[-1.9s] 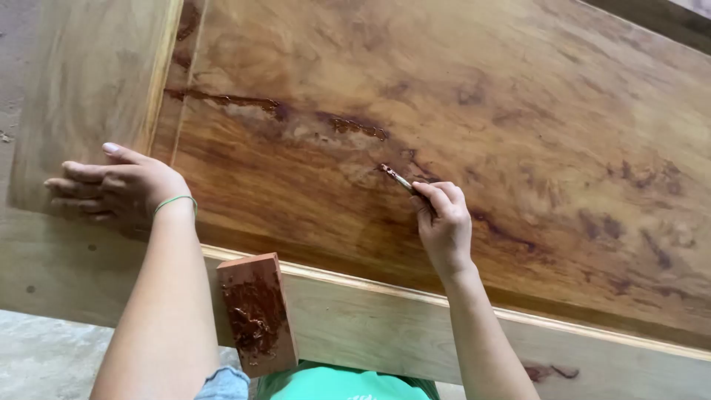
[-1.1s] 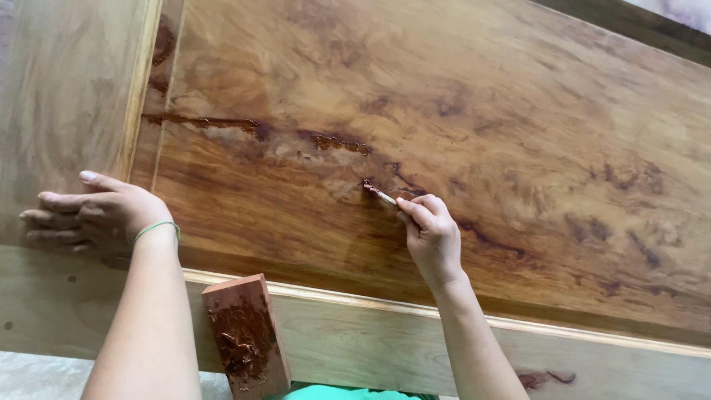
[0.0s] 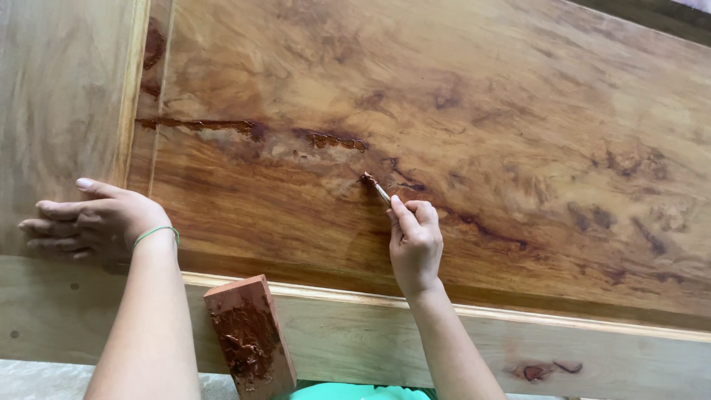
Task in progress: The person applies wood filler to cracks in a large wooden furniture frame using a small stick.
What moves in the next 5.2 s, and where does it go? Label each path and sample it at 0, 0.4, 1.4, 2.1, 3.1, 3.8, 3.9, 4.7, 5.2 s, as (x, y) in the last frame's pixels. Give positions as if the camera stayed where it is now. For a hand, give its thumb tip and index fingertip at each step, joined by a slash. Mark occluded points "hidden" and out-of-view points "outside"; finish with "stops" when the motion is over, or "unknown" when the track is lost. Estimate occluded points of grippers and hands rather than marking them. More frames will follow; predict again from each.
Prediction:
left hand: (79, 180)/(32, 208) (80, 179)/(31, 205) (81, 179)/(30, 207) (86, 180)/(36, 208) (85, 181)/(38, 208) (86, 182)/(38, 210) (86, 181)/(38, 208) (83, 179)/(32, 207) (88, 168)/(34, 193)
right hand: (391, 211)/(393, 197) (393, 213)/(391, 198) (391, 214)/(393, 205) (385, 211)/(387, 203) (386, 215)/(389, 205) (391, 216)/(396, 207) (389, 218)/(393, 207) (379, 217)/(382, 207) (383, 194)/(385, 186)

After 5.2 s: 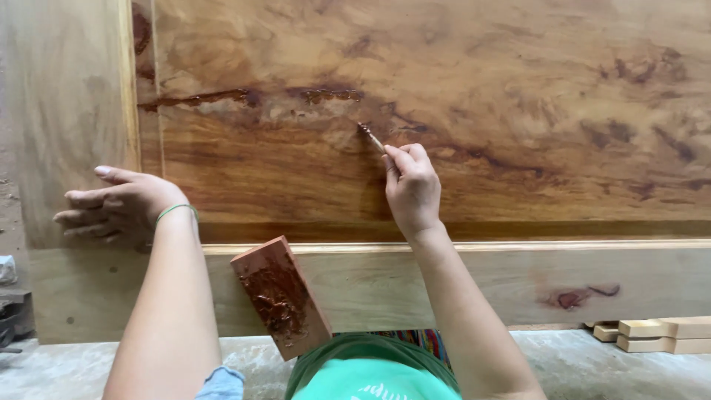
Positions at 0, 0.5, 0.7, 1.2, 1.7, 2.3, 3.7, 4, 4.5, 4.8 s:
small wooden applicator stick: (373, 139) (382, 141) (371, 149) (370, 146) (376, 142) (379, 145) (379, 143) (375, 147) (316, 318) (311, 320)
left hand: (103, 169)/(59, 199) (98, 165)/(56, 195) (95, 165)/(53, 194) (94, 167)/(52, 197) (97, 167)/(53, 197) (96, 167)/(54, 197) (100, 168)/(58, 199) (102, 170)/(58, 202) (118, 170)/(78, 197) (118, 171)/(78, 199)
right hand: (386, 155)/(387, 147) (391, 160)/(395, 153) (382, 167)/(384, 159) (380, 166)/(383, 156) (385, 159)/(387, 152) (387, 165)/(391, 157) (386, 161)/(391, 155) (385, 165)/(387, 159) (339, 331)/(334, 318) (338, 339)/(328, 320)

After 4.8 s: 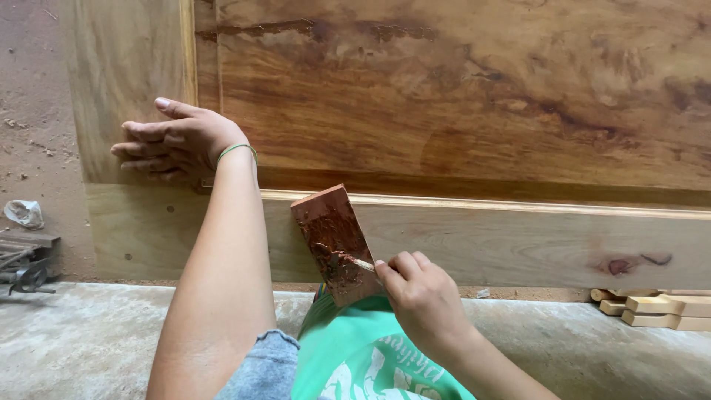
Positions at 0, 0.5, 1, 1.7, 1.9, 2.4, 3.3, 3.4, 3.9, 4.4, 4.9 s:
small wooden applicator stick: (361, 263) (360, 257) (355, 251) (508, 97) (505, 87) (492, 78) (489, 80) (492, 82) (494, 80) (525, 81) (497, 94)
left hand: (160, 100)/(120, 128) (161, 99)/(120, 126) (155, 101)/(113, 131) (142, 99)/(101, 127) (143, 100)/(108, 130) (145, 101)/(107, 129) (135, 102)/(98, 133) (135, 99)/(96, 130) (135, 96)/(94, 129) (139, 96)/(96, 127) (141, 104)/(105, 135)
right hand: (388, 283)/(378, 264) (379, 273)/(383, 254) (379, 265)/(380, 255) (532, 121)/(532, 104) (540, 109)/(533, 91) (529, 91)/(518, 82) (523, 90)/(521, 89) (522, 89)/(525, 91) (528, 93)/(526, 90) (554, 105)/(545, 91) (514, 120)/(515, 100)

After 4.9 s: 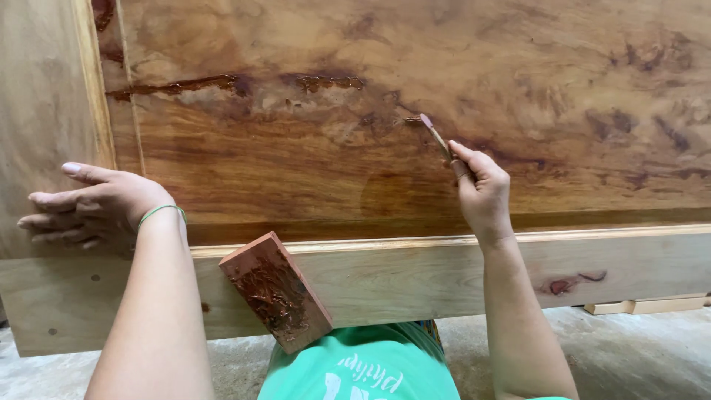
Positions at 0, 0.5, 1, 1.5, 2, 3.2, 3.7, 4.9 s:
small wooden applicator stick: (437, 136) (428, 137) (434, 140) (452, 140) (444, 139) (418, 139) (411, 139) (387, 137)
right hand: (454, 160)/(453, 142) (448, 162)/(442, 147) (449, 164)/(447, 150) (461, 165)/(460, 148) (451, 162)/(451, 149) (417, 168)/(424, 150) (421, 165)/(421, 149) (393, 163)/(397, 148)

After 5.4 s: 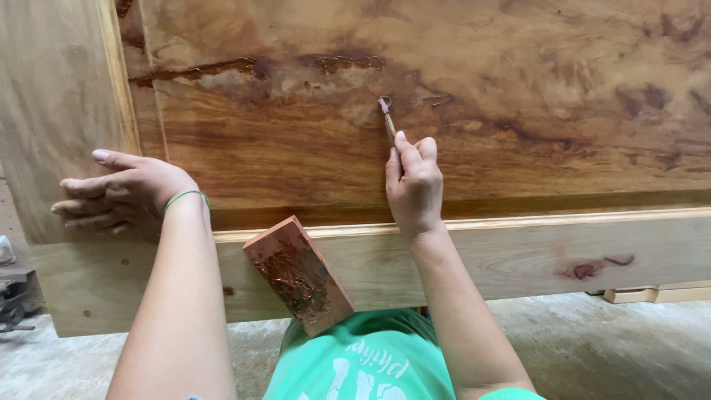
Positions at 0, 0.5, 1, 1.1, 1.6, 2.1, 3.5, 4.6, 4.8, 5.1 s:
small wooden applicator stick: (389, 120) (400, 116) (393, 119) (390, 120) (399, 114) (392, 124) (402, 126) (404, 124) (400, 125) (388, 121)
right hand: (395, 149)/(400, 132) (408, 142)/(411, 126) (399, 147)/(403, 130) (399, 146)/(402, 130) (407, 138)/(408, 123) (404, 148)/(401, 135) (411, 148)/(407, 135) (411, 148)/(411, 134) (406, 149)/(410, 134) (397, 148)/(399, 131)

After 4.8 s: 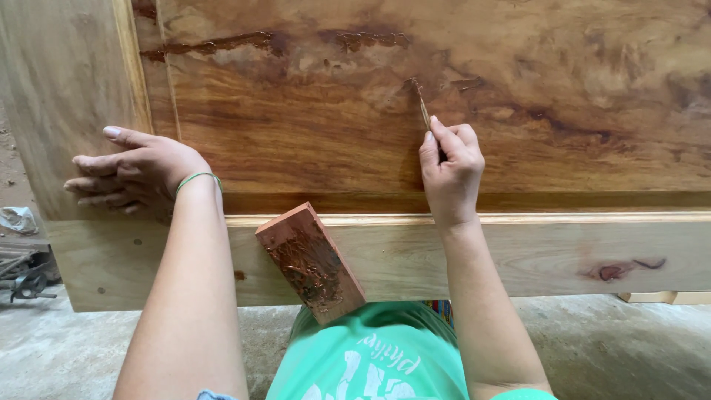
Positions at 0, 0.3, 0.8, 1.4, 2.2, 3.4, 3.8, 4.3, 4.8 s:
small wooden applicator stick: (423, 108) (411, 103) (418, 97) (469, 78) (473, 72) (461, 80) (471, 81) (467, 94) (463, 97)
right hand: (428, 134)/(433, 118) (418, 132)/(422, 114) (425, 123)/(427, 109) (476, 111)/(475, 97) (499, 85)/(497, 79) (487, 95)/(483, 91) (493, 102)/(493, 92) (490, 107)/(490, 99) (490, 108)/(486, 100)

